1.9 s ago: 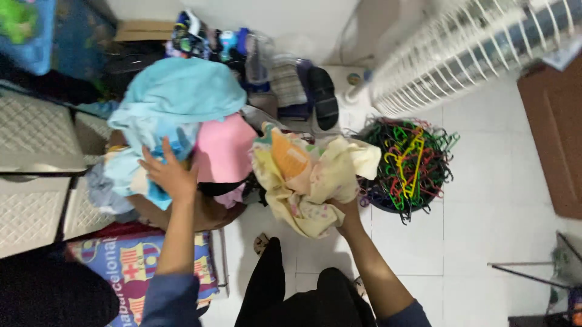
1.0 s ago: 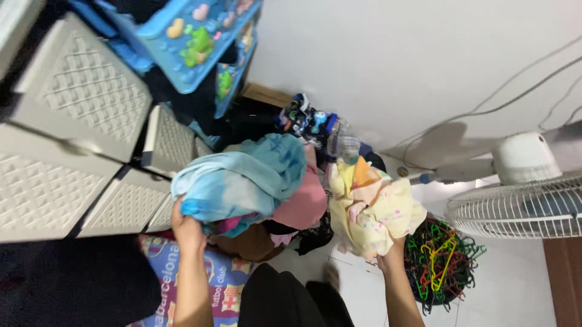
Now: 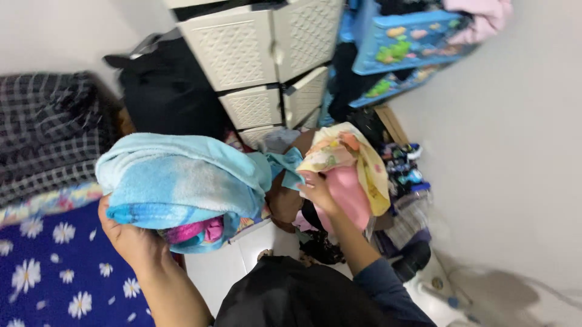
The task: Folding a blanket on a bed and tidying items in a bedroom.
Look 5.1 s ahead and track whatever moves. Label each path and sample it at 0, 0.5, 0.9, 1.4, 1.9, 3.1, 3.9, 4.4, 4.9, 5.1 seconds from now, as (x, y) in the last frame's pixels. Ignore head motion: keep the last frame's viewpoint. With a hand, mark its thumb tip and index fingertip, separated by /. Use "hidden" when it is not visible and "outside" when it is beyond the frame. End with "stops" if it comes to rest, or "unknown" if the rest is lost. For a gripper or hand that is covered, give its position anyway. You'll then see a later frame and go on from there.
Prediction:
light blue Frozen blanket: (182, 183) (96, 292) outside outside outside outside outside outside outside outside
left hand: (127, 197)/(119, 192) outside outside outside outside outside outside outside outside outside
right hand: (297, 186)/(300, 170) (218, 210)/(206, 196) (144, 191)/(121, 194) outside outside outside outside (146, 164)/(153, 160) (92, 289)/(87, 294) outside

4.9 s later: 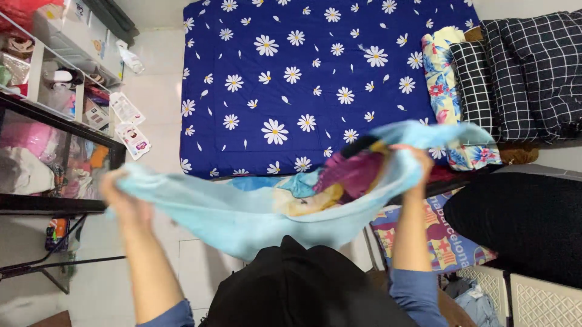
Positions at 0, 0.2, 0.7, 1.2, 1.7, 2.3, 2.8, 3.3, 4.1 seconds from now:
light blue Frozen blanket: (286, 204) (288, 209) (277, 204) (278, 200) (276, 210) (267, 212) (260, 206) (278, 209) (273, 198)
left hand: (116, 178)/(125, 176) (230, 164)/(229, 158) (267, 184)/(260, 177) (259, 182)/(256, 179) (278, 192)/(279, 161) (244, 196)/(255, 183) (216, 215)/(228, 198) (285, 198)/(278, 179) (273, 188)/(268, 176)
right hand: (409, 161)/(402, 154) (313, 188)/(308, 181) (291, 205)/(275, 193) (297, 172)/(292, 167) (275, 184)/(273, 176) (284, 216)/(276, 215) (301, 179)/(298, 175) (286, 194)/(275, 188) (276, 200)/(274, 179)

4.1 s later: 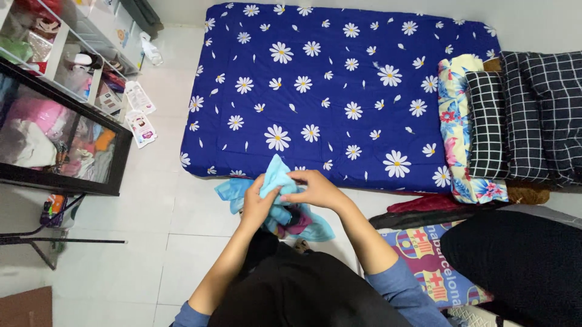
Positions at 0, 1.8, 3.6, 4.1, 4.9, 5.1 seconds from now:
light blue Frozen blanket: (280, 198) (303, 80) outside (264, 36) (284, 86) (295, 77)
left hand: (281, 187)/(277, 175) (188, 54)/(187, 42) outside (205, 50)/(205, 39) (172, 125)/(168, 119) (161, 130)/(149, 115)

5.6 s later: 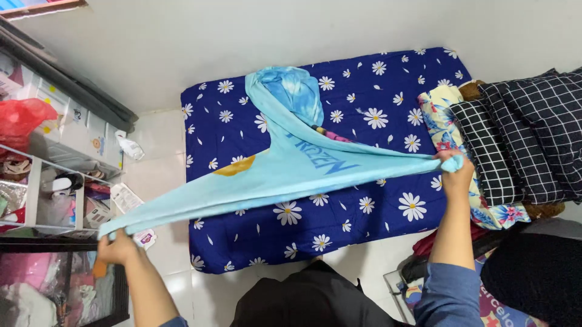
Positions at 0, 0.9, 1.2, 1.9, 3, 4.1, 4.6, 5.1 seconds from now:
light blue Frozen blanket: (291, 163) (270, 162) (270, 163) (262, 172) (256, 173) (238, 198) (203, 227) (194, 235)
left hand: (120, 223)/(109, 221) (278, 212)/(277, 204) (267, 211)/(264, 209) (249, 229)/(245, 226) (201, 245)/(194, 242) outside outside unknown
right hand: (441, 151)/(437, 158) (276, 207)/(272, 194) (279, 203)/(272, 195) (249, 222)/(242, 214) (230, 228)/(222, 224) (269, 194)/(266, 187) (257, 174)/(258, 166) (265, 167)/(265, 159)

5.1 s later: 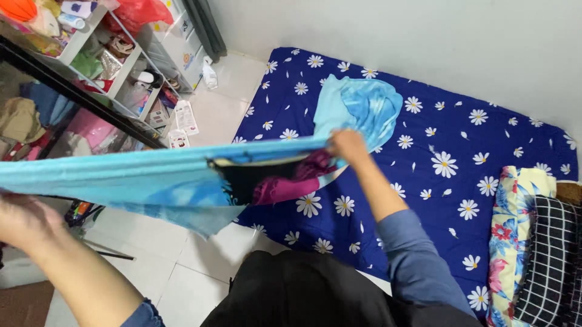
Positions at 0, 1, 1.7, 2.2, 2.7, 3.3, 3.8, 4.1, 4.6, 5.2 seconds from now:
light blue Frozen blanket: (241, 173) (260, 175) (277, 178) (303, 176) (294, 179) (329, 159) (334, 155) (332, 155) (328, 155) (322, 158)
right hand: (330, 150)/(335, 143) (366, 151)/(369, 148) (367, 161)/(363, 152) (387, 155)/(385, 144) (384, 169)/(379, 162) (325, 181)/(313, 175) (318, 172)/(313, 166) (313, 169)/(310, 162) (310, 168)/(313, 166) (300, 179)/(303, 172)

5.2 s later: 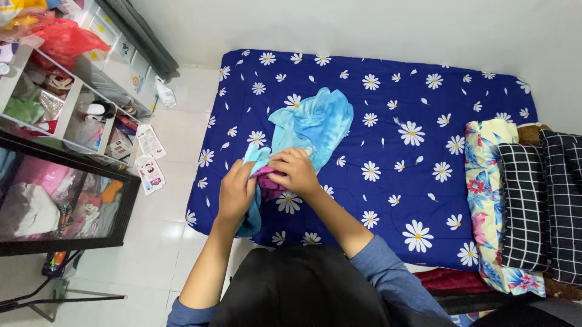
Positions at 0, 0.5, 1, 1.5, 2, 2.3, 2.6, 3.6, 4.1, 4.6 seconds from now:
light blue Frozen blanket: (286, 150) (269, 160) (227, 186) (216, 187) (227, 184) (230, 183) (222, 183) (229, 125) (207, 142) (215, 160)
left hand: (250, 175)/(253, 162) (220, 181)/(225, 169) (140, 188)/(138, 174) (101, 203)/(101, 195) (100, 193)/(100, 186) (112, 185)/(110, 182) (103, 185)/(104, 180) (94, 99)/(94, 90) (83, 99)/(76, 90) (76, 137)/(70, 132)
right hand: (269, 175)/(271, 166) (260, 196)/(266, 183) (284, 197)/(288, 188) (329, 135)/(330, 129) (376, 129)/(377, 124) (370, 137)/(370, 130) (361, 155)/(358, 148) (386, 122)/(385, 119) (348, 185)/(355, 183) (377, 173)/(377, 170)

